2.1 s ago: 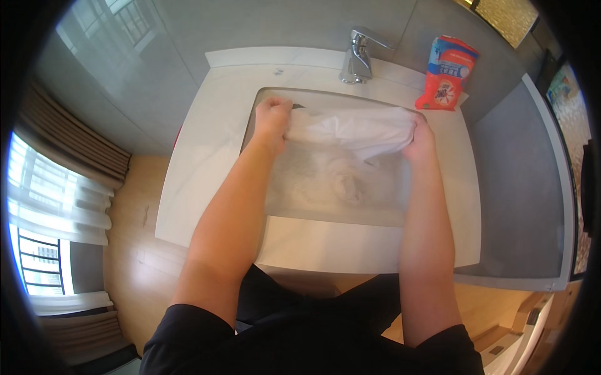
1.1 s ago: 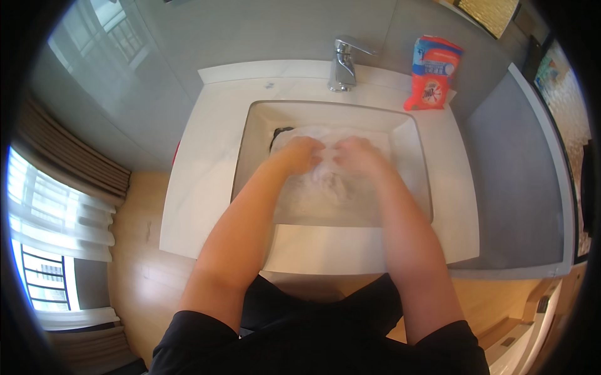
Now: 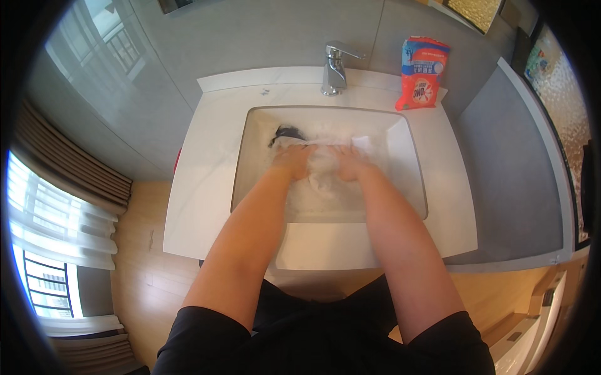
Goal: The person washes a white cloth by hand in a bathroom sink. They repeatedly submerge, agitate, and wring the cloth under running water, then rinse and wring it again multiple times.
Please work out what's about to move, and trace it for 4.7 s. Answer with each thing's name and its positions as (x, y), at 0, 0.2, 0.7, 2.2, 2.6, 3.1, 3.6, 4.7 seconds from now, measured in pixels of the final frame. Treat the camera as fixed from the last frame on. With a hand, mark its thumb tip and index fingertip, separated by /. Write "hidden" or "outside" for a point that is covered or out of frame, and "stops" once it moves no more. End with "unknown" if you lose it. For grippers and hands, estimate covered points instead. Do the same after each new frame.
white cloth with black trim: (322, 159) (322, 161) (324, 159) (332, 139) (340, 141) (341, 146) (331, 146) (325, 137)
left hand: (306, 173)/(315, 147) (307, 169)/(314, 150) (307, 152)/(309, 146) (320, 132)/(327, 116) (350, 147)/(352, 129) (351, 147)/(350, 137) (347, 145)/(340, 143) (314, 141)/(313, 129)
right hand: (338, 176)/(331, 146) (342, 167)/(331, 150) (339, 153)/(337, 152) (338, 123)/(318, 120) (350, 123)/(327, 122) (346, 127)/(325, 126) (333, 140)/(322, 136) (328, 140)/(329, 136)

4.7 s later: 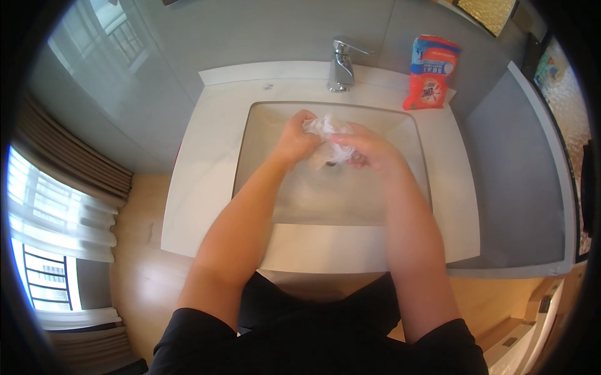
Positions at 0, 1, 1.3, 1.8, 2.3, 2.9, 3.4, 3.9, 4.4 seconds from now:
white cloth with black trim: (331, 135) (327, 158) (339, 157) (335, 130) (334, 138) (341, 142) (340, 149) (332, 156) (331, 134)
left hand: (319, 139)/(318, 125) (312, 172)/(329, 146) (315, 170)/(327, 149) (314, 133)/(321, 122) (326, 118)/(323, 116) (348, 147)/(350, 130) (355, 157)/(352, 139) (347, 146)/(341, 143) (342, 134)/(337, 122)
right hand: (334, 138)/(335, 134) (331, 168)/(335, 143) (340, 167)/(339, 157) (357, 109)/(337, 118) (338, 118)/(319, 117) (354, 116)/(329, 114) (354, 117)/(324, 120) (333, 125)/(315, 127) (338, 120)/(318, 119)

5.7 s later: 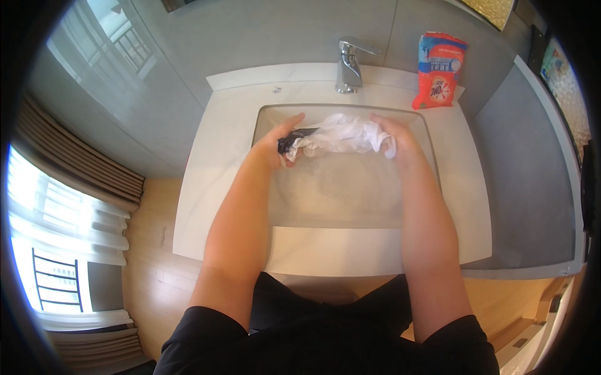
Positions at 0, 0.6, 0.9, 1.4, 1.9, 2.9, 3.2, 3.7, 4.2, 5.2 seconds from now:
white cloth with black trim: (338, 137) (336, 157) (339, 151) (341, 162) (352, 173) (340, 144) (347, 145) (359, 137) (340, 147) (341, 152)
left hand: (303, 116)/(302, 138) (326, 169)/(330, 149) (326, 171)/(332, 146) (322, 186)/(330, 173) (332, 189)/(345, 174) (333, 121)/(336, 123) (347, 136)/(357, 125) (367, 165)/(374, 134) (356, 150)/(354, 137) (355, 154)/(352, 146)
right hand: (375, 116)/(373, 125) (347, 162)/(347, 139) (348, 160)/(347, 141) (354, 171)/(353, 167) (349, 161)/(348, 167) (335, 121)/(321, 119) (345, 116)/(325, 118) (369, 113)/(339, 110) (349, 119)/(328, 118) (333, 131)/(325, 135)

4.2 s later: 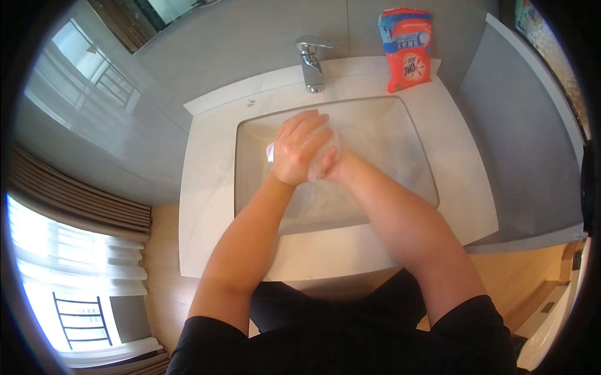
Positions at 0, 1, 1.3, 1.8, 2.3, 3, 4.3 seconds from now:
white cloth with black trim: (319, 148) (321, 153) (321, 152) (321, 130) (315, 138) (326, 137) (329, 176)
left hand: (332, 149)/(327, 136) (335, 153)/(329, 146) (331, 153)/(327, 146) (331, 137)/(317, 115) (310, 145)/(302, 125) (290, 153)/(290, 143) (312, 192)/(320, 183)
right hand: (325, 118)/(304, 121) (312, 133)/(303, 139) (316, 137)/(302, 144) (325, 112)/(308, 121) (314, 129)/(315, 134) (355, 106)/(355, 111) (343, 177)/(346, 179)

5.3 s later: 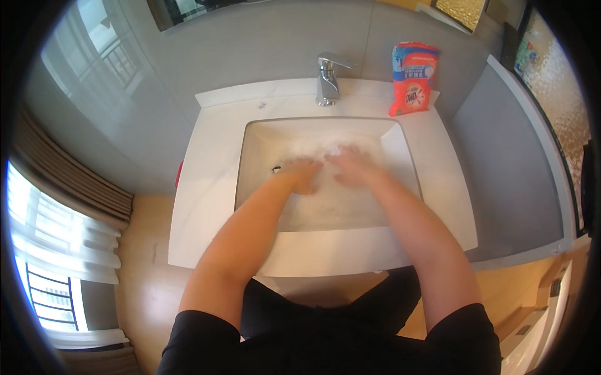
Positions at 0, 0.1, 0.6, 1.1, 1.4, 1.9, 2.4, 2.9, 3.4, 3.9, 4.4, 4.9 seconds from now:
white cloth with black trim: (324, 165) (325, 165) (329, 174) (328, 180) (324, 141) (329, 153) (336, 162) (338, 166) (334, 166) (328, 168) (330, 172) (324, 153)
left hand: (314, 188)/(318, 166) (312, 188)/(316, 164) (312, 186)/(319, 175) (318, 184)/(326, 164) (305, 132)/(311, 118) (320, 140)/(315, 132) (350, 162)/(351, 149) (355, 166)/(351, 154) (350, 162)/(343, 158) (341, 150)/(332, 157) (332, 141)/(328, 156) (328, 154)/(325, 142)
right hand: (341, 180)/(329, 157) (341, 179)/(331, 155) (344, 184)/(342, 179) (345, 175)/(340, 172) (348, 122)/(328, 125) (333, 138)/(315, 136) (342, 137)/(325, 134) (344, 137)/(322, 139) (310, 172)/(311, 165) (313, 184)/(314, 178) (317, 163)/(308, 165) (334, 137)/(327, 142)

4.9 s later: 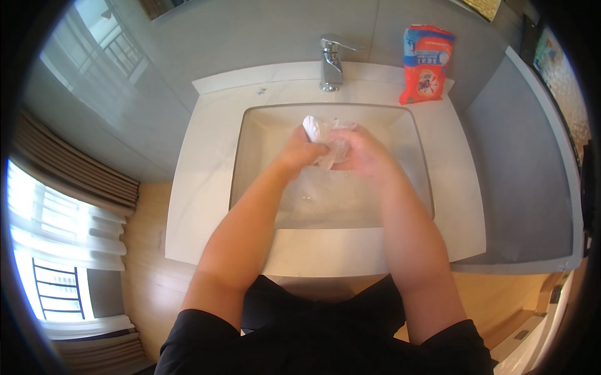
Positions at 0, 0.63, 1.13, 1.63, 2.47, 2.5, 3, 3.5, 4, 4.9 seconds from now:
white cloth with black trim: (328, 142) (335, 139) (329, 143) (326, 153) (332, 173) (332, 173) (334, 151) (329, 163) (343, 165) (325, 161)
left hand: (332, 144)/(329, 131) (310, 140)/(310, 136) (298, 136)/(289, 125) (314, 178)/(325, 143) (315, 190)/(320, 179) (316, 188)/(320, 179) (298, 149)/(303, 141) (320, 182)/(324, 161) (318, 176)/(323, 170) (313, 181)/(326, 151)
right hand: (338, 126)/(331, 130) (383, 109)/(374, 121) (366, 118)/(370, 119) (335, 177)/(331, 140) (348, 187)/(351, 186) (348, 187)/(351, 186) (359, 137)/(356, 128) (337, 182)/(339, 148) (346, 178)/(348, 172) (333, 177)/(327, 143)

